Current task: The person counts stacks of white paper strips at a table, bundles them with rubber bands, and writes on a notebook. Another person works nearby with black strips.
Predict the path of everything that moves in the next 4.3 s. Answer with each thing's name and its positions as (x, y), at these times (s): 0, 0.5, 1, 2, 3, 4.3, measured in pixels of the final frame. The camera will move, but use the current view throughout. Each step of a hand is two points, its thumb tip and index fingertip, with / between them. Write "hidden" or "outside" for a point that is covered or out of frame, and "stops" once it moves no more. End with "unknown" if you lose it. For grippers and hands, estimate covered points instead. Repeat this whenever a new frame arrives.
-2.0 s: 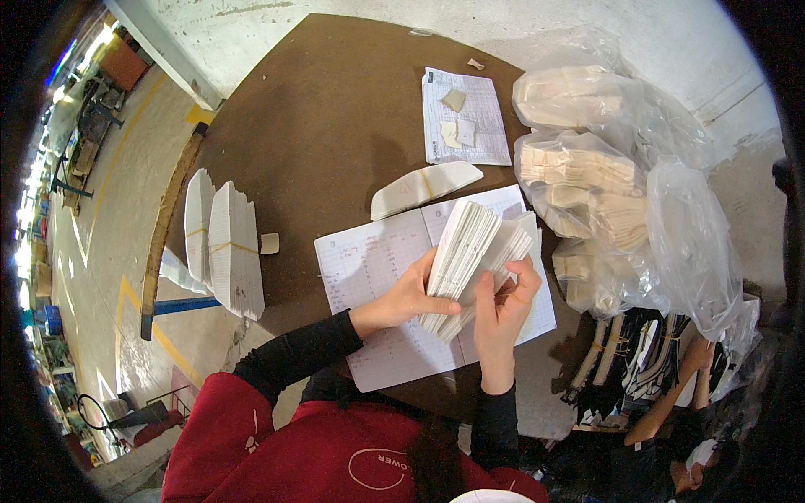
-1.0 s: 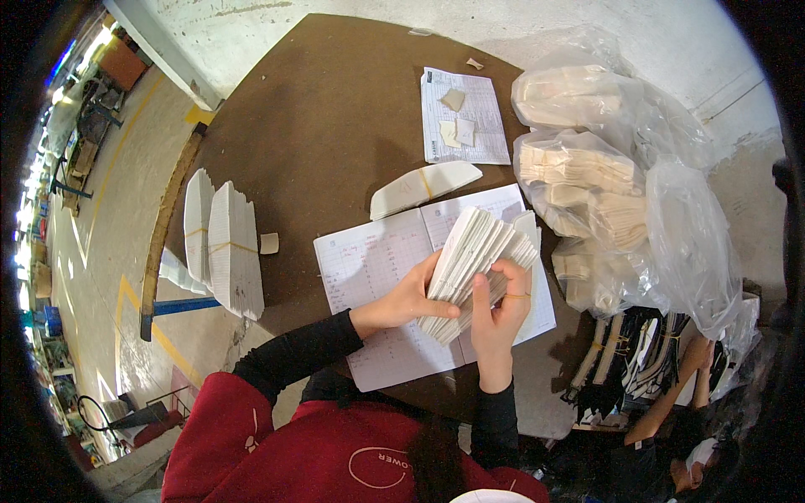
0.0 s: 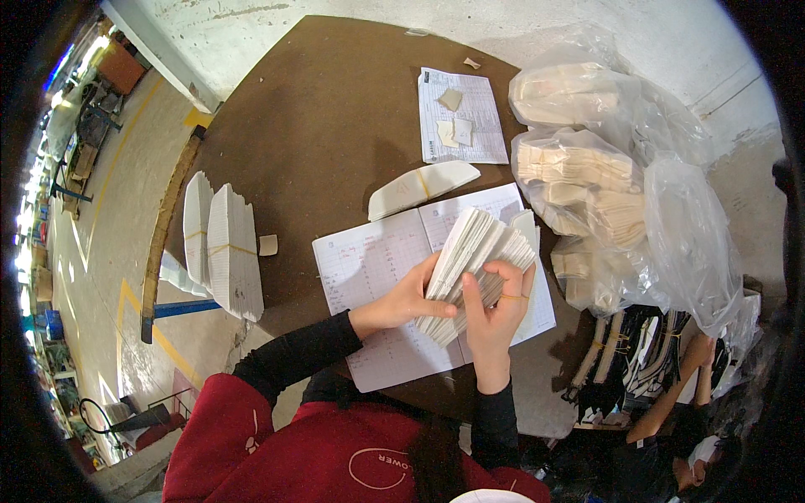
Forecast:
stack of white paper strips: (470, 268) (456, 255) (445, 248) (461, 268) stops
left hand: (456, 315)/(463, 252) (441, 288)/(444, 250) (434, 279)/(466, 265) (450, 311)/(471, 265) (454, 302)/(468, 264) (441, 303)/(464, 256)
right hand: (471, 277)/(489, 265) (453, 283)/(512, 249) (525, 275)/(551, 245) (470, 280)/(493, 246) (467, 278)/(479, 269) (450, 282)/(472, 267)

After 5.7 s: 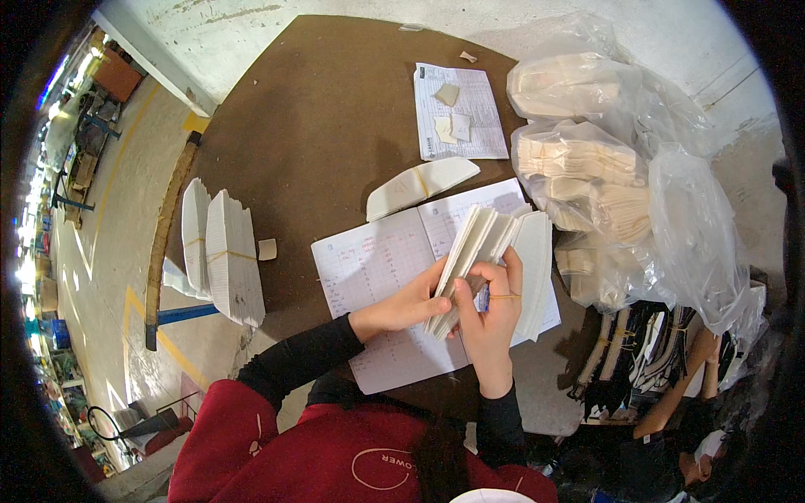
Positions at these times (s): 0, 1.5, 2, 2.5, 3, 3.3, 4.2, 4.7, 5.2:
stack of white paper strips: (470, 262) (516, 270) (520, 275) (496, 277) (449, 302) (431, 311) (390, 296) (389, 304) (393, 294)
left hand: (445, 305)/(466, 252) (489, 308)/(489, 276) (486, 306)/(496, 271) (481, 336)/(460, 261) (433, 348)/(407, 277) (398, 347)/(397, 281) (365, 331)/(367, 274) (367, 328)/(366, 279) (376, 314)/(367, 277)
right hand: (459, 280)/(474, 268) (518, 271)/(553, 244) (518, 271)/(568, 241) (494, 309)/(558, 261) (418, 341)/(458, 276) (422, 346)/(451, 277) (402, 328)/(414, 268) (407, 313)/(436, 261) (451, 319)/(460, 289)

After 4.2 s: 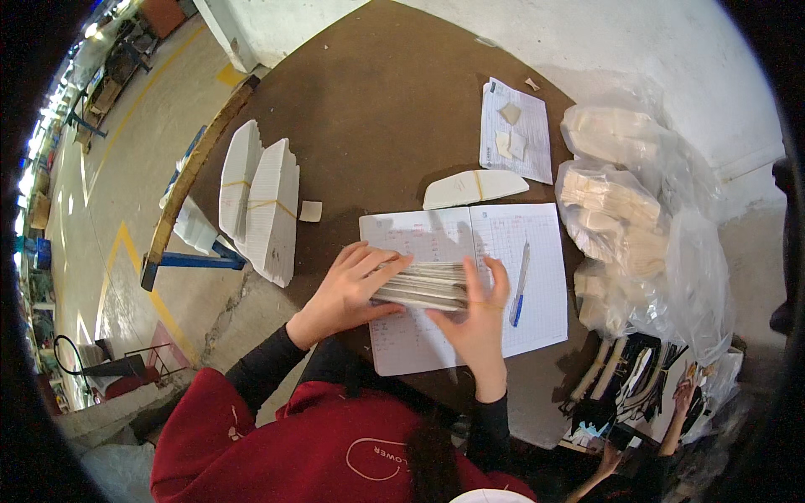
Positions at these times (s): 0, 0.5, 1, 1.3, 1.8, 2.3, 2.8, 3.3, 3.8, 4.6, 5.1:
stack of white paper strips: (424, 284) (424, 291) (425, 283) (428, 276) (447, 348) (440, 291) (438, 380) (434, 275) (454, 303) (437, 308) (407, 299)
yellow rubber band: hidden hidden hidden (534, 361) (472, 391) (484, 343) (441, 410) (437, 303) hidden hidden hidden
left hand: (389, 314)/(410, 258) (393, 311)/(408, 263) (404, 300)/(405, 261) (405, 308)/(409, 273) (422, 369)/(443, 362) (424, 319)/(452, 307) (424, 392)/(441, 377) (406, 307)/(433, 277) (409, 329)/(442, 296) (411, 322)/(417, 283) (401, 321)/(406, 272)
right hand: (426, 318)/(453, 262) (442, 302)/(476, 260) (473, 318)/(487, 291) (519, 354)/(538, 331) (472, 398)/(524, 310) (595, 449)/(619, 412) (457, 431)/(459, 358) (585, 372)/(589, 375) (537, 365)/(562, 307) (459, 320)/(491, 281) (409, 309)/(439, 271)

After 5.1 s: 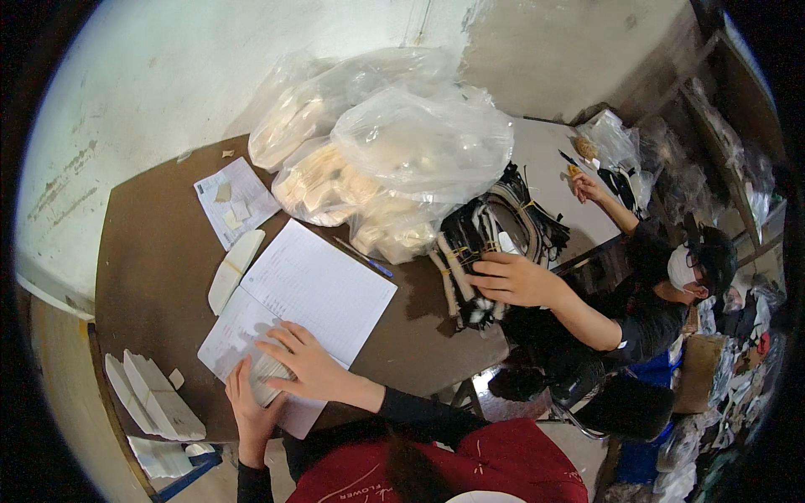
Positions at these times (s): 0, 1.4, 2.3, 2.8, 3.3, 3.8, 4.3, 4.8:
stack of white paper strips: (268, 377) (279, 392) (286, 381) (290, 374) (291, 365) (268, 352) (297, 371) (325, 380)
bunch of yellow rubber bands: (572, 171) (573, 180) (580, 192) (605, 164) (419, 290) (363, 300) (350, 301) (350, 301)
yellow rubber band: hidden hidden hidden hidden hidden hidden (369, 309) (355, 379)
left hand: (287, 393)/(251, 361) (268, 413)/(251, 380) (255, 411)/(245, 386) (286, 404)/(262, 371) (289, 396)/(263, 362) (263, 380)/(252, 357) (266, 404)/(292, 368) (305, 406)/(316, 380)
right hand: (273, 383)/(262, 342) (565, 185)/(568, 182) (590, 185)/(589, 186) (602, 158)/(601, 158) (411, 259)/(401, 254) (386, 287)/(383, 284) (368, 310)/(363, 290) (341, 359)/(365, 270)

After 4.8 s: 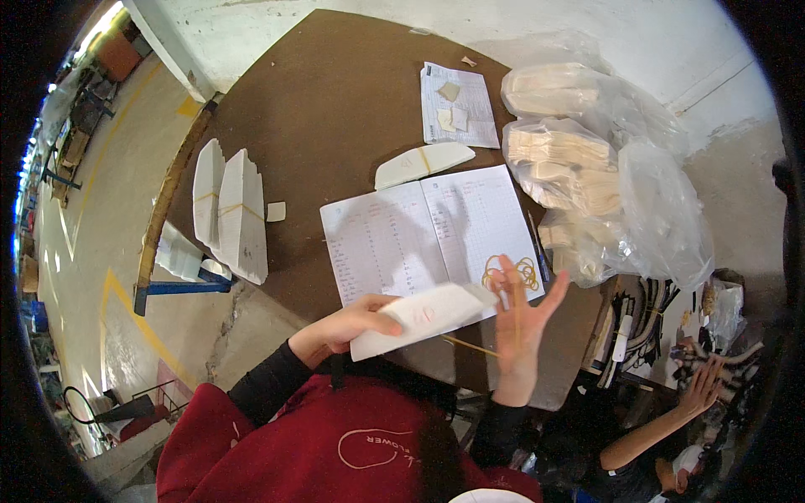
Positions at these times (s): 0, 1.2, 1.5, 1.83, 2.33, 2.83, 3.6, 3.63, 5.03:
stack of white paper strips: (423, 318) (403, 364) (405, 266) (434, 291) (396, 331) (363, 247) (354, 258) stops
blue ballpoint pen: (538, 248) (538, 248) (538, 248) (538, 248) (538, 248) (533, 241) (554, 268) (559, 271) (516, 244)
yellow rubber band: (468, 345) (423, 389) (444, 313) (403, 311) (407, 342) (342, 253) (348, 258) stops
left hand: (400, 333)/(416, 314) (412, 364)/(419, 342) (379, 281)/(403, 263) (397, 304)/(420, 282) (402, 351)/(404, 309) (340, 270)/(352, 232) (459, 346)/(475, 332) stops
right hand: (496, 328)/(552, 265) (417, 414)/(403, 338) (557, 386)/(555, 374) (520, 289)/(502, 256) (403, 359)/(412, 307) (538, 256)/(540, 247) (566, 264)/(575, 242) (573, 264)/(577, 242) (481, 225)/(498, 241)

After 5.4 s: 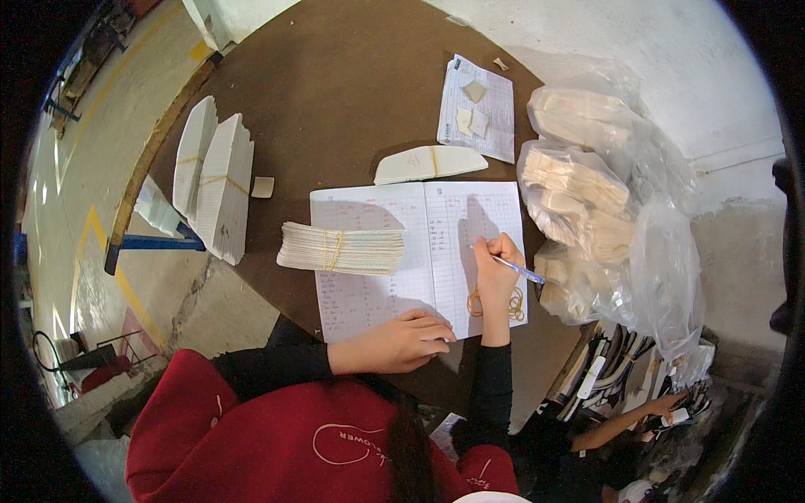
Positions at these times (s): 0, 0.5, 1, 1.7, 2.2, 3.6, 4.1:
stack of white paper strips: (341, 249) (341, 249) (341, 249) (357, 245) (361, 231) (348, 77) (348, 77)
banded bundle of white paper strips: (192, 157) (192, 157) (192, 157) (192, 157) (192, 157) (194, 135) (166, 187)
blue ballpoint pen: (512, 265) (529, 265) (527, 265) (518, 272) (470, 253) stops
yellow rubber band: (333, 249) (333, 249) (333, 249) (335, 242) (337, 237) (349, 67) (349, 67)
left hand: (429, 357)/(447, 350) (430, 356)/(446, 350) (430, 357)/(446, 350) (368, 273)/(362, 226) (352, 264)/(338, 217) (224, 136)/(194, 123) (158, 173)/(171, 162)
right hand: (479, 240)/(495, 261) (498, 238)/(514, 259) (498, 238)/(513, 259) (509, 234)/(512, 237) (498, 231)/(496, 223) (522, 245)/(522, 235) (521, 263)/(521, 253)

